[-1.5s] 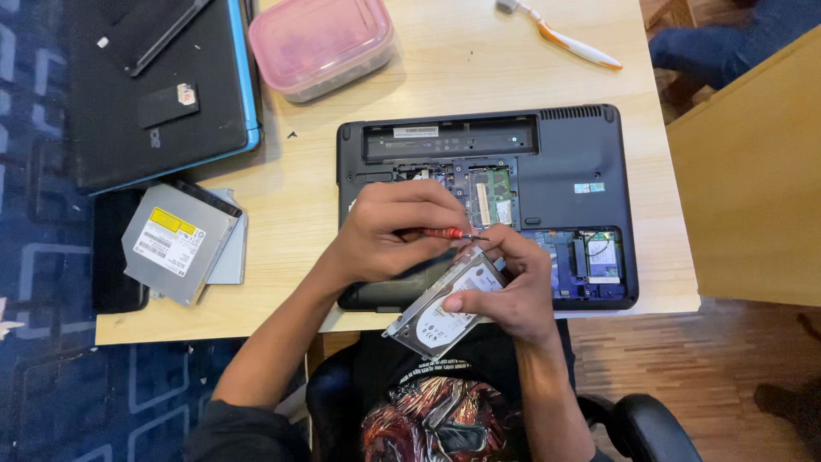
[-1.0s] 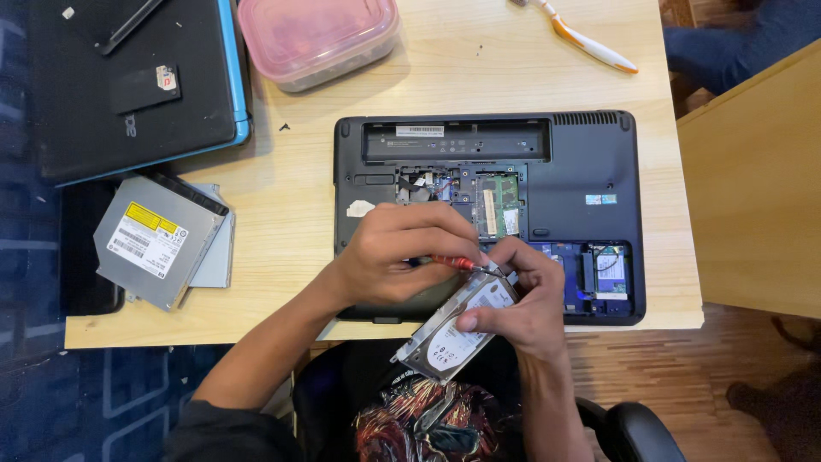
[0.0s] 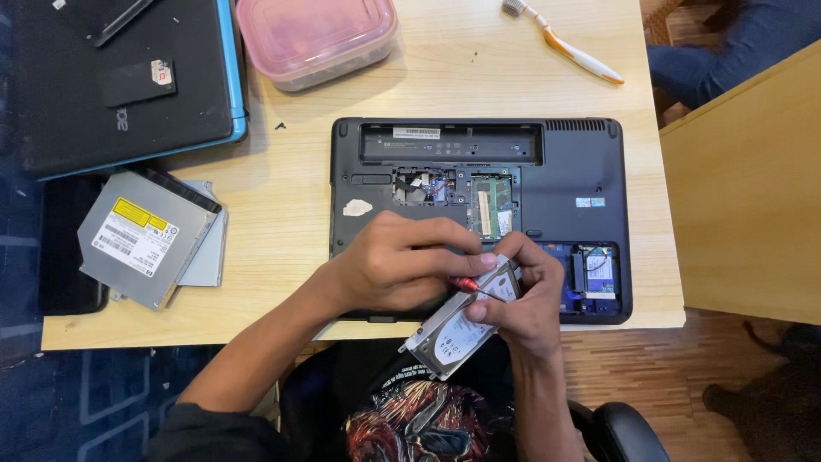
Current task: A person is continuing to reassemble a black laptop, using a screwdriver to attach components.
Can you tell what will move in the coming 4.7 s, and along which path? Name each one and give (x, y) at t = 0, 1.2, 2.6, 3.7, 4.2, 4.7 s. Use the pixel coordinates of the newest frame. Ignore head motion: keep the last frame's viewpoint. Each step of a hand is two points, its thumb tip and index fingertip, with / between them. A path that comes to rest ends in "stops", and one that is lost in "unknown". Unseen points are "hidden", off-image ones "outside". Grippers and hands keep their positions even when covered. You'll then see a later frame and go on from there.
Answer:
hard drive in metal caddy: (462, 321) (456, 311) (455, 286) (456, 288) (455, 288) (476, 271)
left hand: (467, 266)/(482, 275) (454, 264)/(482, 270) (449, 273)/(474, 263) (453, 272)/(474, 265) (453, 271)/(470, 263) (442, 260)/(486, 253)
right hand: (466, 309)/(490, 277) (465, 301)/(497, 275) (447, 283)/(479, 261) (445, 284)/(473, 259) (450, 286)/(480, 258) (460, 265)/(482, 252)

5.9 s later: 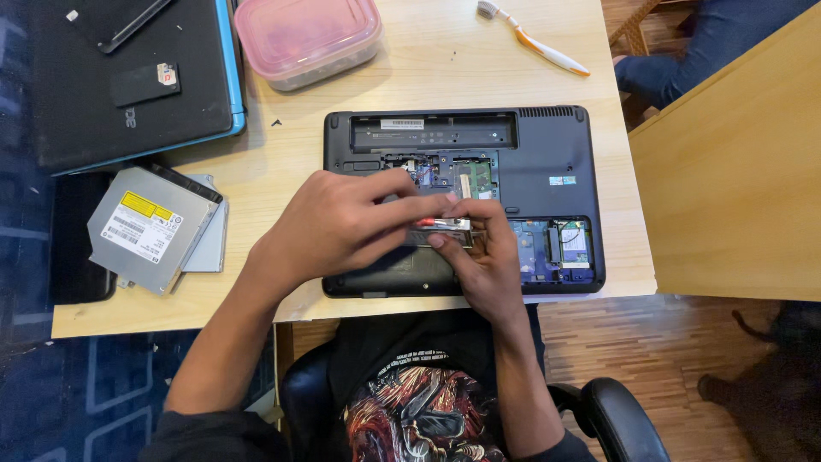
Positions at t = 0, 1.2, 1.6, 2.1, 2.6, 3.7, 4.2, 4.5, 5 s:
left hand: (414, 218)/(446, 198) (411, 226)/(403, 215) (409, 223)/(419, 210) (443, 219)/(449, 236) (473, 245)/(473, 273) (449, 241)/(466, 253) (435, 255)/(471, 273) (459, 249)/(468, 272) (452, 249)/(460, 274)
right hand: (434, 235)/(453, 217) (436, 237)/(462, 227) (436, 237)/(461, 227) (453, 240)/(465, 241) (475, 250)/(471, 228) (456, 249)/(465, 233) (450, 246)/(458, 236) (449, 256)/(473, 218) (448, 227)/(458, 204)

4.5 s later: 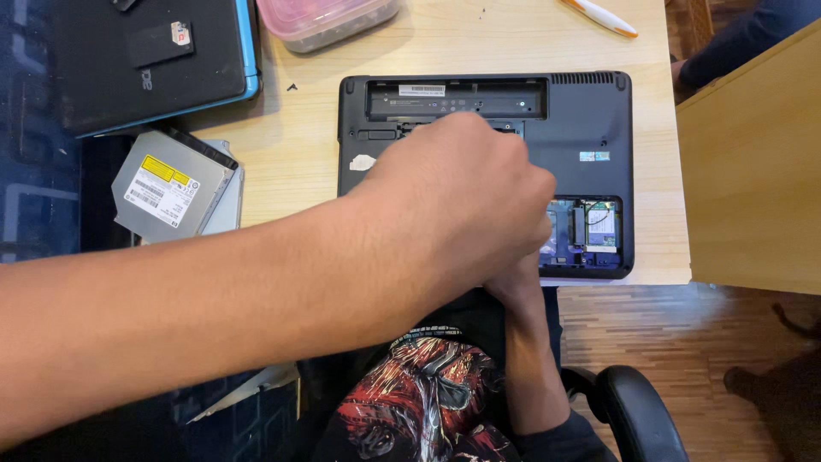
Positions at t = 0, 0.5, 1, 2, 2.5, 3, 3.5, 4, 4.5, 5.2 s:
left hand: (470, 224)/(480, 249) (463, 224)/(471, 251) (467, 216)/(459, 261) (433, 222)/(427, 240) (462, 238)/(426, 234) (425, 218)/(470, 219) (464, 239)/(445, 207) (463, 214)/(453, 250) (476, 207)/(471, 265) (434, 189)/(440, 180)
right hand: (463, 231)/(493, 191) (464, 200)/(477, 175) (474, 233)/(493, 228) (465, 227)/(466, 217) (470, 215)/(466, 214) (462, 219)/(462, 216) (472, 209)/(502, 227) (473, 231)/(509, 253) (473, 234)/(495, 211) (462, 216)/(471, 200)

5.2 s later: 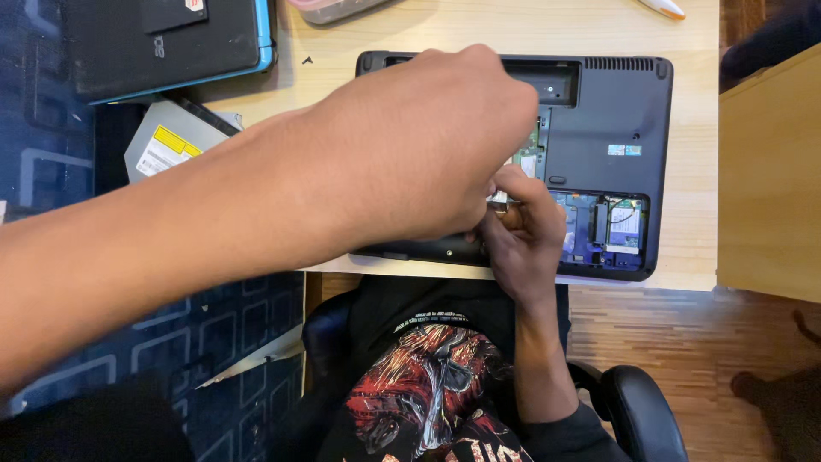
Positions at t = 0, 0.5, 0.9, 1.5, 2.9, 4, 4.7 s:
red precision screwdriver: hidden hidden hidden hidden hidden (383, 176) (382, 223)
hard drive in metal caddy: (495, 201) (499, 203) hidden hidden hidden (414, 211) (428, 165)
left hand: (451, 176)/(458, 167) (451, 195)/(452, 189) (489, 222)/(499, 244) (428, 181)/(427, 200) (435, 185)/(414, 206) (377, 221)/(332, 217) (384, 176)/(362, 201)
right hand: (478, 205)/(489, 189) (482, 205)/(486, 199) (488, 216)/(521, 184) (460, 196)/(480, 189) (476, 201)/(475, 199) (448, 215)/(462, 204) (462, 181)/(474, 172)

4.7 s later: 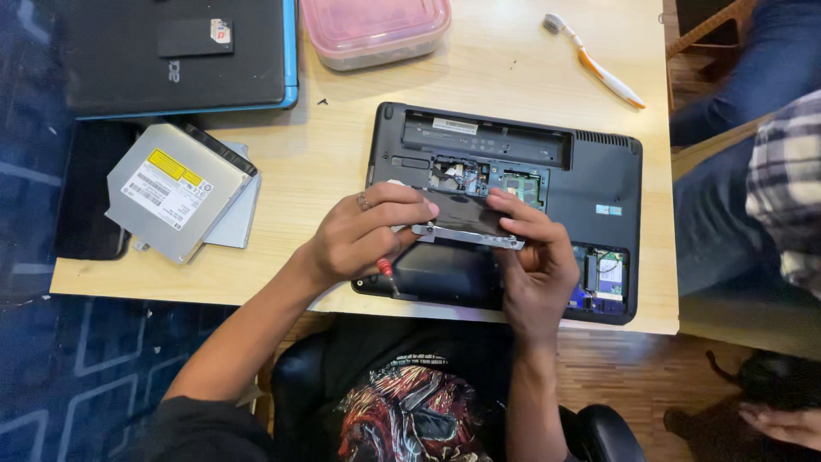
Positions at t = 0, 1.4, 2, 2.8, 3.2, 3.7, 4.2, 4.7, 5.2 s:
red precision screwdriver: (384, 264) (321, 190) (268, 206) stops
hard drive in metal caddy: (467, 218) (565, 193) (538, 218) (580, 274) (578, 275) (588, 273) (585, 273) (583, 271) (579, 268)
left hand: (432, 226)/(401, 247) (316, 206)/(311, 182) (513, 302)/(500, 194) (572, 304)/(581, 269) (569, 309)/(584, 278) (580, 308)/(592, 278) (577, 305)/(590, 279) (573, 305)/(588, 280) (569, 303)/(587, 281)
right hand: (493, 234)/(504, 227) (585, 233)/(619, 200) (562, 257)/(567, 200) (666, 237)/(657, 230) (662, 235)/(652, 228) stops

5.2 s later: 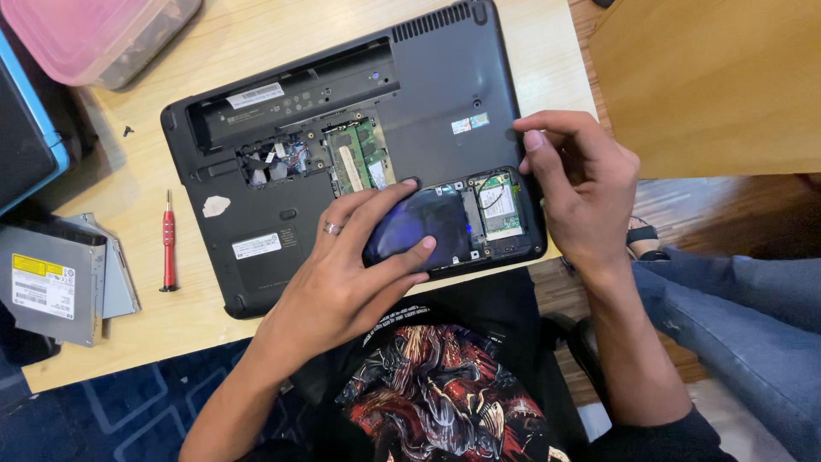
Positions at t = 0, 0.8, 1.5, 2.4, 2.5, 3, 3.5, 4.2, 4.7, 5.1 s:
hard drive in metal caddy: (421, 230) (412, 234) (403, 235) (407, 233) (408, 233) (416, 227) (416, 228) (418, 230) (419, 231) (425, 232)
left hand: (424, 275)/(429, 246) (375, 285)/(380, 244) (360, 280)/(336, 250) (367, 273)/(321, 275) (367, 274)/(322, 275) (376, 269)/(327, 276) (376, 271)/(329, 269) (375, 271)/(338, 252) stops

